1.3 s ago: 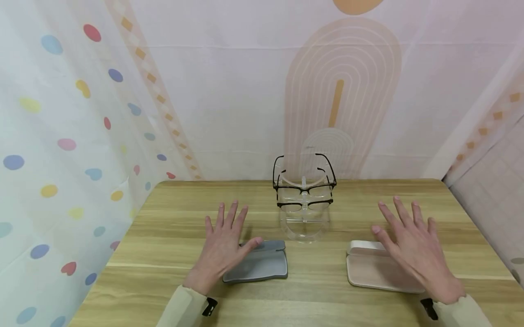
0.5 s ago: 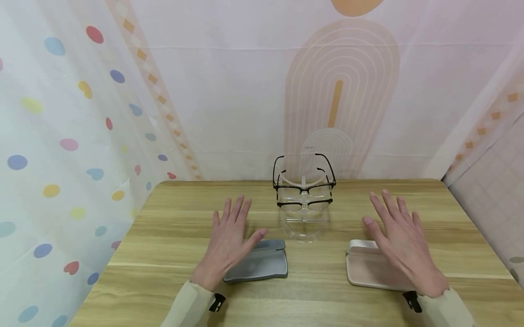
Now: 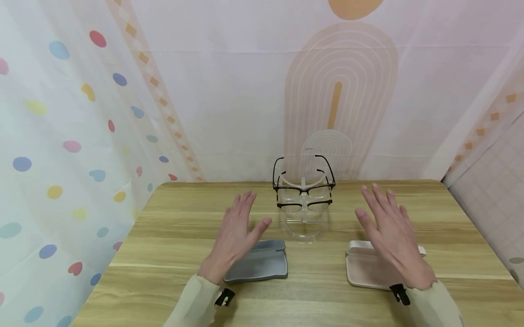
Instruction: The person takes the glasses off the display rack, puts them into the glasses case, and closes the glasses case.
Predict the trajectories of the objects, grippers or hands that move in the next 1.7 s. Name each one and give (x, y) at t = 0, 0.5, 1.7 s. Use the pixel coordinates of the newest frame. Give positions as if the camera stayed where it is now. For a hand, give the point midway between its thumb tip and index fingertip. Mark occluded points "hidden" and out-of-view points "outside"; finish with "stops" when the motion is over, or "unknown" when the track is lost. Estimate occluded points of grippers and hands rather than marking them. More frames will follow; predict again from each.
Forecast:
left hand: (251, 203) (253, 196) (255, 180)
right hand: (348, 198) (341, 192) (327, 175)

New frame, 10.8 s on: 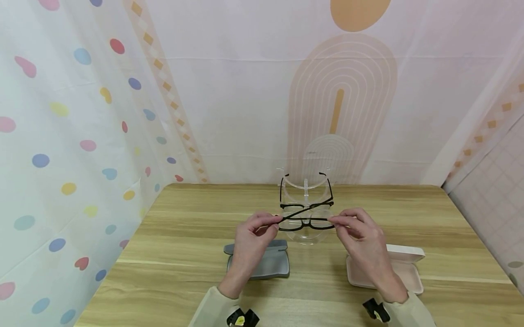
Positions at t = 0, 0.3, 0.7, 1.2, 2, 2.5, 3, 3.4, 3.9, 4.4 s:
black-framed glasses: (306, 223) (306, 224) (306, 224) (303, 227) (287, 238) (275, 246) (265, 250) (261, 255) (259, 259) (259, 260)
left hand: (268, 222) (268, 223) (268, 223) (265, 225) (244, 236) (234, 240) (224, 245) (219, 251) (219, 256) (219, 257)
right hand: (322, 222) (321, 222) (320, 223) (316, 224) (299, 233) (292, 239) (282, 244) (277, 247) (274, 250) (274, 252)

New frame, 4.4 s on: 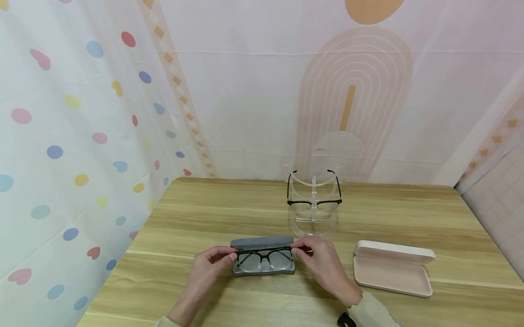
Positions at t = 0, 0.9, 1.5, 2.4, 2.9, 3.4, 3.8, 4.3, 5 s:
left hand: (225, 252) (227, 251) (225, 252) (225, 252) (225, 253) (217, 247) (215, 237) (224, 235) (226, 239)
right hand: (280, 249) (280, 248) (280, 248) (281, 250) (281, 251) (287, 250) (289, 239) (277, 235) (272, 236)

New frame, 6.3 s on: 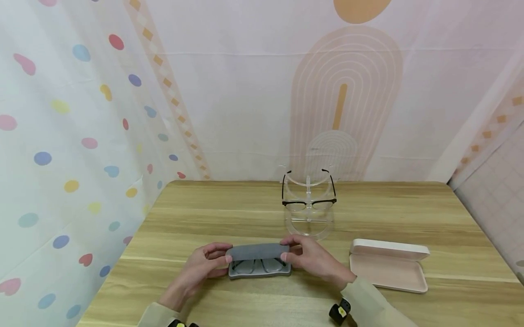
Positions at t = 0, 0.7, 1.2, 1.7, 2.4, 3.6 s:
left hand: (221, 251) (222, 256) (222, 259) (219, 254) (226, 239) (257, 210)
right hand: (269, 249) (269, 255) (267, 263) (271, 253) (295, 237) (328, 201)

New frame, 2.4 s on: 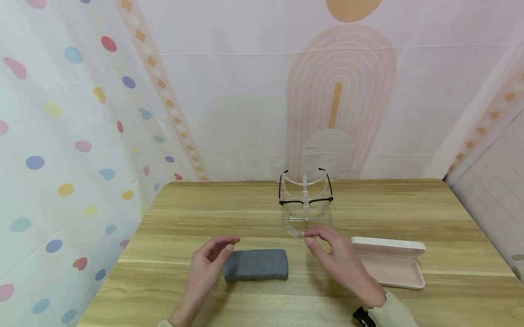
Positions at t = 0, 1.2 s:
left hand: (223, 240) (255, 210)
right hand: (292, 237) (325, 200)

